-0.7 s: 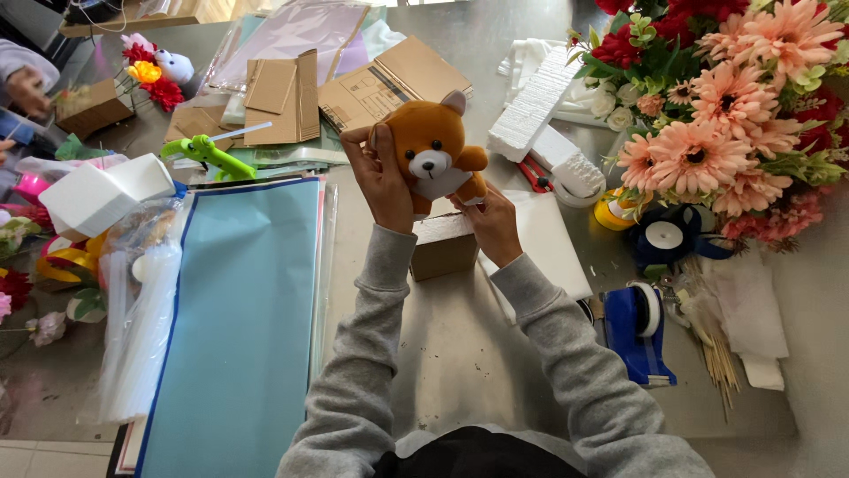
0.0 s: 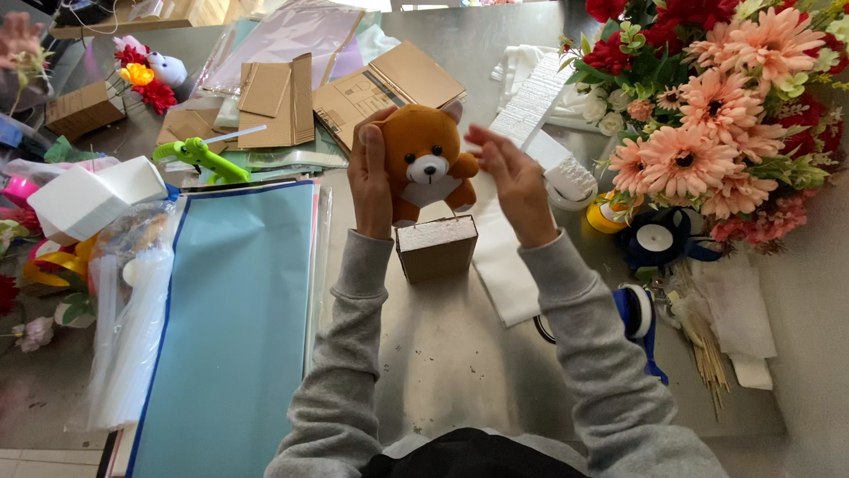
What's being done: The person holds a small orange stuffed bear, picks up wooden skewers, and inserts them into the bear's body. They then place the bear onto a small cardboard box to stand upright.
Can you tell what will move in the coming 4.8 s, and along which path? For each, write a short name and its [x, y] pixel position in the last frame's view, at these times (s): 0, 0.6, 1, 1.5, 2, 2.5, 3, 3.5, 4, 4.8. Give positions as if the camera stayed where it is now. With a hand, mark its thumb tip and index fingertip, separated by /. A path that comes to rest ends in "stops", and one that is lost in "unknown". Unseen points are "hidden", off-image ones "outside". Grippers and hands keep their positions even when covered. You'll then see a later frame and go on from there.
left hand: [369, 135]/[392, 115] [358, 132]/[389, 132] [355, 166]/[358, 124] [407, 197]/[394, 138] [450, 245]/[440, 218] [443, 254]/[441, 226] [442, 254]/[441, 226] [444, 255]/[440, 225] [443, 256]/[438, 227] [439, 261]/[428, 226]
right hand: [483, 153]/[471, 133] [463, 128]/[465, 132] [482, 133]/[481, 112] [450, 184]/[463, 107] [422, 199]/[424, 106] [418, 203]/[428, 128] [418, 196]/[425, 136] [413, 201]/[429, 135] [423, 198]/[430, 140] [469, 212]/[485, 126]

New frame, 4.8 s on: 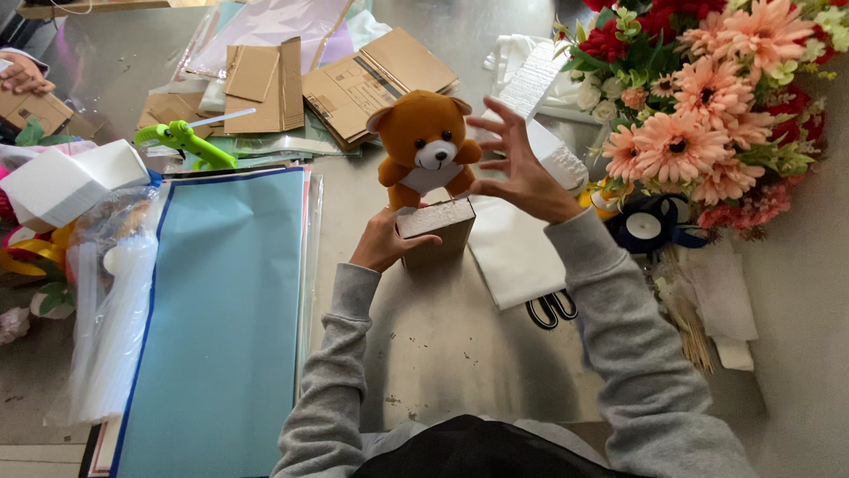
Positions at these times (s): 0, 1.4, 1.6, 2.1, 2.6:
orange stuffed bear: [427, 149] [434, 152] [438, 144] [433, 143] [396, 160]
left hand: [437, 246]/[425, 211] [360, 112]/[400, 115] [335, 139]/[387, 130] [437, 261]/[414, 207] [422, 272]/[409, 242]
right hand: [472, 192]/[488, 107] [480, 95]/[455, 114] [507, 106]/[465, 113] [463, 246]/[475, 198] [455, 267]/[471, 225]

